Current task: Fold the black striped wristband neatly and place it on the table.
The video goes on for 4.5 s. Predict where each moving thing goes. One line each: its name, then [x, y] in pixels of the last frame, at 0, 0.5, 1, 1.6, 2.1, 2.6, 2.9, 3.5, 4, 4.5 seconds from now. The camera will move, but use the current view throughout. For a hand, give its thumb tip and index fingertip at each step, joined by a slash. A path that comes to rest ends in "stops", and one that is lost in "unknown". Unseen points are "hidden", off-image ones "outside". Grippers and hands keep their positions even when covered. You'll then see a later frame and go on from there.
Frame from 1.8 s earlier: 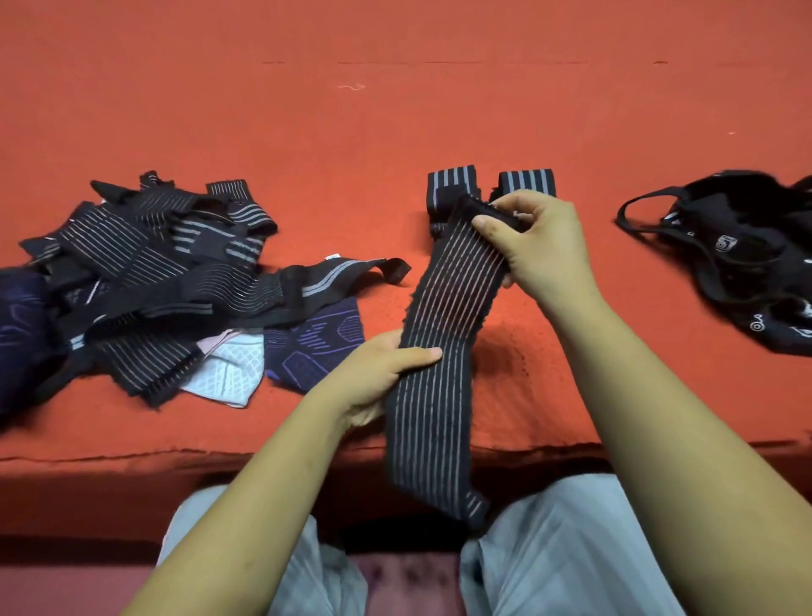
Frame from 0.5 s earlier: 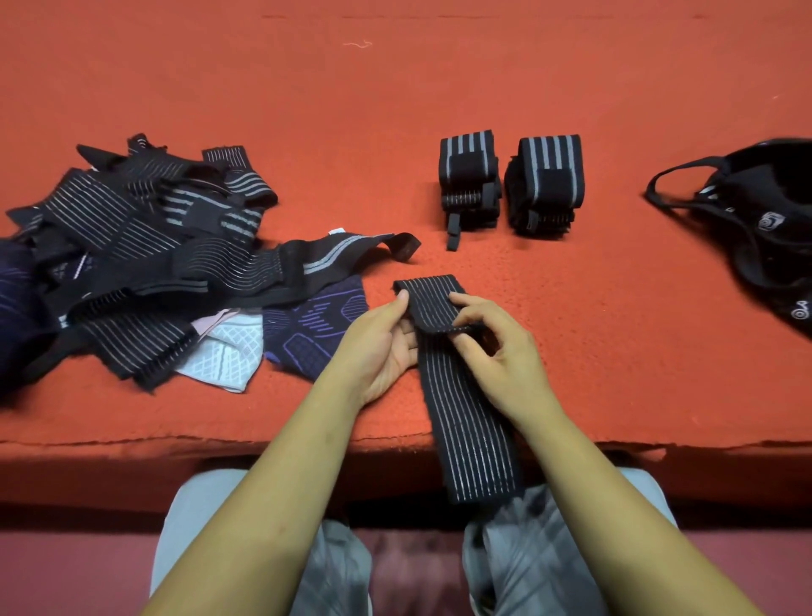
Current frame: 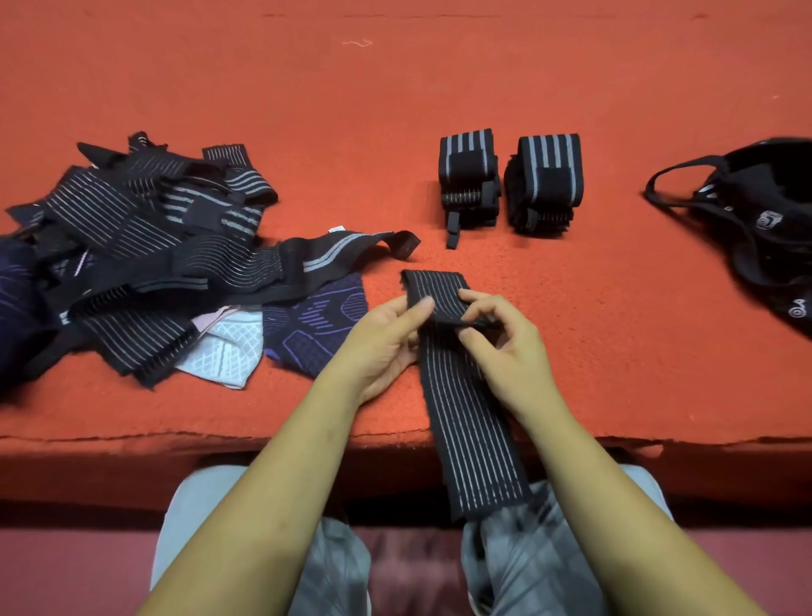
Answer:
black pinstriped wristband: [457, 385] [455, 379] [453, 383] [454, 339] [438, 339] [431, 336] [430, 330] [477, 251] [459, 128] [470, 148]
left hand: [432, 310]/[448, 302] [424, 320]/[440, 299] [435, 323]/[442, 300] [444, 326]/[450, 323] [405, 308]/[416, 298] [418, 306]/[415, 296] [413, 304]/[417, 301] [463, 256]/[466, 240] [439, 137]/[448, 111] [454, 149]/[448, 166]
right hand: [463, 334]/[464, 325] [462, 335]/[455, 326] [446, 362]/[444, 351] [463, 254]/[467, 244] [473, 352]/[468, 329] [453, 385]/[445, 357] [443, 364]/[461, 348] [493, 196]/[495, 214] [486, 120]/[495, 110] [493, 152]/[493, 154]

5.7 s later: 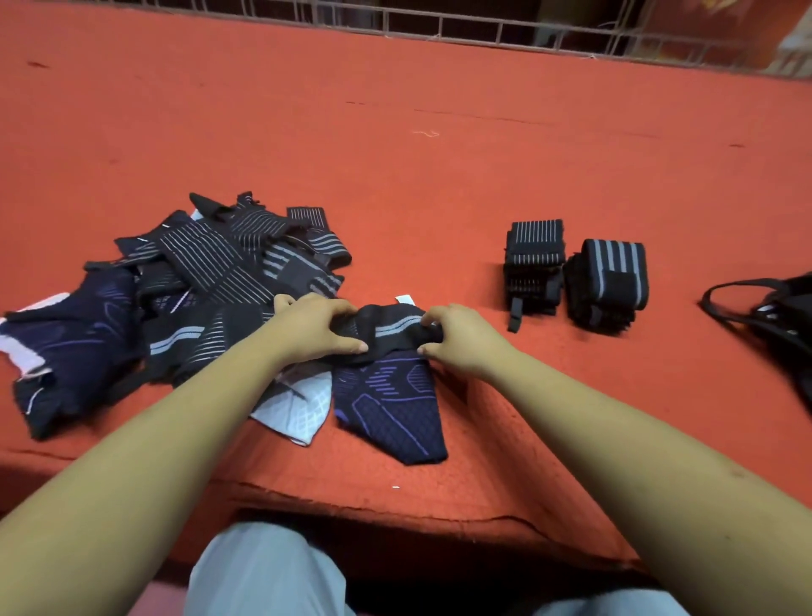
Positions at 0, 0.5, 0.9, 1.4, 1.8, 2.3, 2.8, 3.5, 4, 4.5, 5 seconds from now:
black pinstriped wristband: [228, 333] [248, 356] [249, 349] [316, 325] [356, 321] [329, 289] [381, 280] [438, 277] [506, 318] [491, 373] [515, 363]
black wristband with double grey stripe: [355, 330] [321, 358] stops
navy sleeve with purple pattern: [391, 404] [391, 404] [391, 404] [391, 404] [411, 321] [421, 331] [394, 329] stops
left hand: [369, 342]/[359, 313] [341, 329]/[326, 346] [323, 312]/[309, 334] [303, 272]/[298, 291] [404, 259]/[376, 272] [322, 222]/[310, 242] [403, 214]/[394, 249] [354, 315]/[353, 317] [430, 412]/[437, 402] [489, 362]/[451, 319] [500, 330]/[504, 338]
right hand: [420, 348]/[425, 326] [359, 366]/[375, 335] [391, 318]/[389, 332] [452, 328]/[454, 341] [419, 322]/[427, 272] [455, 324]/[465, 332] [433, 258]/[455, 266] [570, 251]/[578, 255] [587, 227]/[599, 230] [527, 291]/[564, 299] [564, 264]/[578, 264]

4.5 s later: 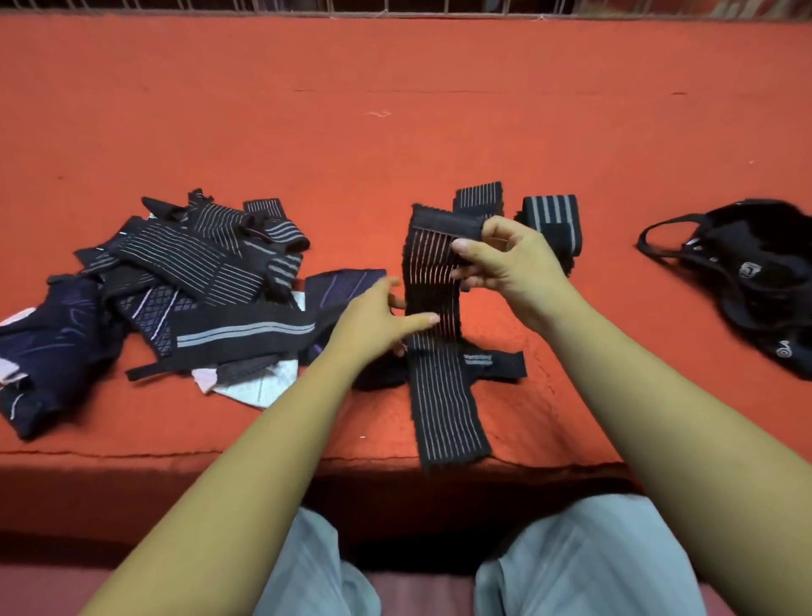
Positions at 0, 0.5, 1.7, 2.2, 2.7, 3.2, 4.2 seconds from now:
black pinstriped wristband: [434, 324] [456, 308] [441, 320] [447, 306] [446, 297] [454, 286] [424, 265]
left hand: [435, 316]/[401, 283] [443, 287]/[447, 293] [400, 264]/[408, 259] [404, 235]/[438, 255] [427, 271]/[441, 261] [443, 285]/[453, 273] [406, 250]/[418, 249]
right hand: [456, 246]/[486, 248] [487, 218]/[501, 217] [445, 287]/[444, 279] [453, 267]/[449, 258] [454, 267]/[442, 265] [465, 248]/[463, 239] [445, 301]/[433, 282]

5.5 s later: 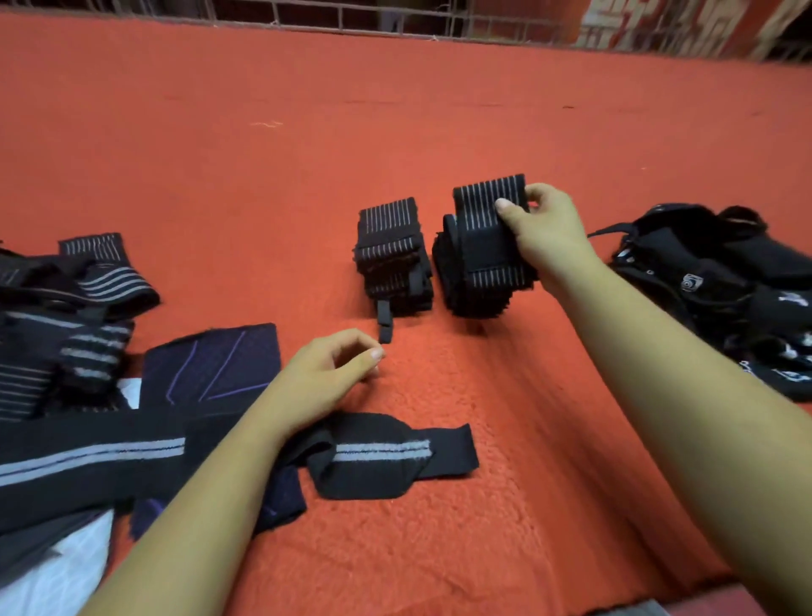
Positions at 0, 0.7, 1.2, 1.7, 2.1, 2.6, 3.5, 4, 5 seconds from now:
black pinstriped wristband: [492, 234] [493, 255] stops
black wristband with double grey stripe: [190, 445] [229, 451] [89, 563] [211, 530] hidden [385, 547] outside [405, 555] [382, 539]
left hand: [380, 353]/[383, 362] [316, 372]/[319, 378] [340, 405]/[337, 377] [234, 419]/[290, 348] [281, 414]/[326, 397] [298, 501]/[312, 486] [393, 386]/[404, 375] [349, 383]/[368, 365] [366, 386]/[364, 350]
right hand: [499, 201]/[497, 201] [360, 430]/[370, 400] [390, 382]/[416, 394] [463, 222]/[454, 225] [504, 85]/[511, 73] [500, 147]/[500, 170] [467, 205]/[451, 210] [397, 346]/[425, 305] [382, 340]/[386, 326]

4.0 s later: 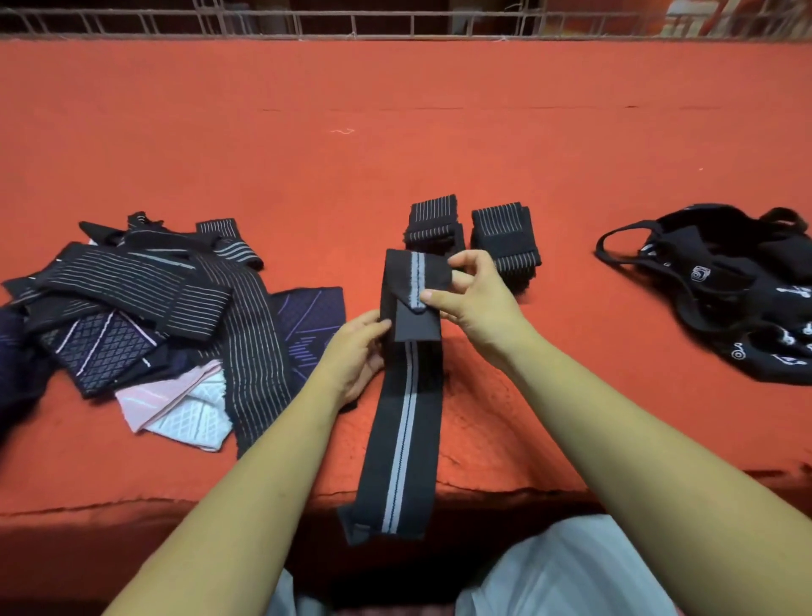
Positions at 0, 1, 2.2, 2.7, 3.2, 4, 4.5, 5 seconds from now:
black wristband with double grey stripe: [410, 387] [404, 385] [401, 389] [399, 392] [402, 381] [421, 352] [409, 349] [413, 345]
left hand: [391, 328]/[406, 317] [402, 325]/[403, 304] [380, 321]/[393, 307] [396, 318]/[399, 313] [399, 320]/[398, 313] [414, 341]/[422, 329] [380, 313]/[398, 302] [409, 332]/[397, 312]
right hand: [424, 296]/[447, 269] [416, 296]/[420, 286] [421, 360]/[409, 343] [419, 381]/[400, 358] [407, 374]/[407, 351] [436, 303]/[445, 278] [435, 382]/[423, 355] [412, 376]/[445, 335]

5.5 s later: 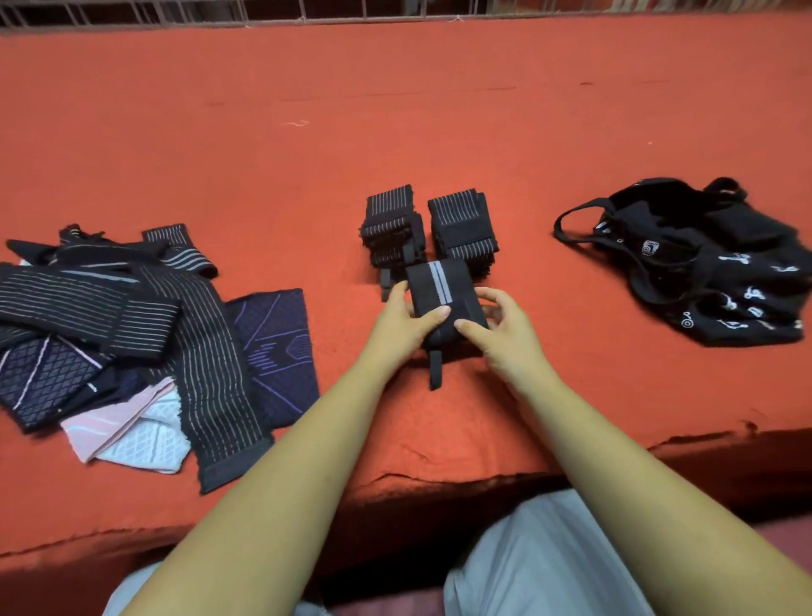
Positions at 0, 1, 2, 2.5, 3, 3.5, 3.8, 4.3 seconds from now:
black wristband with double grey stripe: [444, 300] [453, 323] stops
black pinstriped wristband: [209, 362] [209, 362] [218, 325] [309, 367] [325, 344] [364, 361] [350, 394] [338, 426]
left hand: [453, 310]/[425, 283] [417, 330]/[412, 307] [182, 379]/[188, 378] [318, 389]/[314, 354] [333, 329]/[296, 346] [355, 382]/[363, 377] [342, 378]/[352, 382] [287, 365]/[327, 359]
right hand: [456, 326]/[467, 294] [491, 321]/[504, 286] [274, 353]/[276, 349] [322, 369]/[330, 351] [375, 340]/[363, 330] [415, 236]/[426, 239] [384, 267]/[388, 270] [349, 378]/[340, 367]

